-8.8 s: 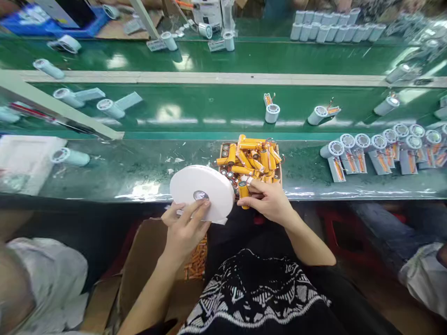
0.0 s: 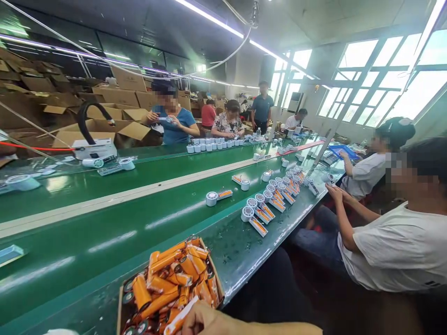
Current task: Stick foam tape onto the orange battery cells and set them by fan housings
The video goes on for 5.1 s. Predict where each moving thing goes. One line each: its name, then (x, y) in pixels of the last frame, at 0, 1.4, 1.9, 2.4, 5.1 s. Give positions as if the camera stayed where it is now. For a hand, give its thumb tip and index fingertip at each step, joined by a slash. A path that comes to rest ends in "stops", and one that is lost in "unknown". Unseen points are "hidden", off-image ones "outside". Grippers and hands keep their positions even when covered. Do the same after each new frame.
white foam tape roll: (61, 332) (61, 332) (61, 332) (61, 332) outside
orange battery cell: hidden (208, 320) (196, 330) outside (235, 238)

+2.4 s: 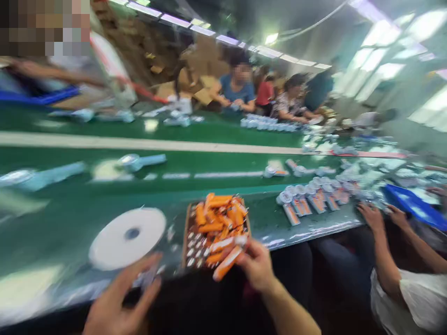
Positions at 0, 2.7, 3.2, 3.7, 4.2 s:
white foam tape roll: (129, 237) (137, 254) (151, 248) (163, 243) (163, 243)
orange battery cell: (228, 262) (275, 213) (278, 214) (275, 194) (234, 177)
light blue fan housing: (140, 163) (140, 163) (185, 161) (228, 180) (228, 179)
left hand: (156, 270)/(161, 251) (142, 245)/(144, 228) (185, 163)/(178, 168) (223, 184)/(220, 184) (226, 177)/(225, 178)
right hand: (236, 263)/(227, 259) (275, 216)/(280, 208) (272, 218)/(275, 211) (269, 198)/(271, 191) (232, 181)/(231, 174)

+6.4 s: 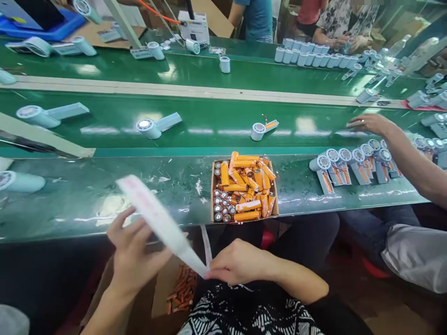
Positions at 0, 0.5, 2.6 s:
white foam tape roll: (155, 220) (168, 206) (208, 199)
left hand: (171, 234)/(162, 223) (188, 228)/(177, 214) (203, 231)/(199, 209)
right hand: (205, 275)/(212, 275) (256, 205)/(250, 204) unknown

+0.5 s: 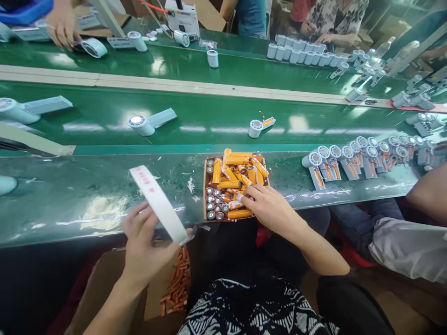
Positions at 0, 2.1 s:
white foam tape roll: (159, 205) (201, 197)
left hand: (181, 226)/(168, 212) (197, 229)/(191, 207)

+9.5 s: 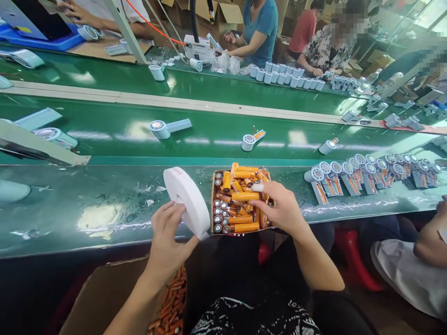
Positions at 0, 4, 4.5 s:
white foam tape roll: (186, 200) (183, 212) hidden
orange battery cell: (246, 196) (303, 235) (306, 198)
right hand: (248, 201)/(247, 193) (311, 244)/(303, 225) (310, 199)/(307, 185)

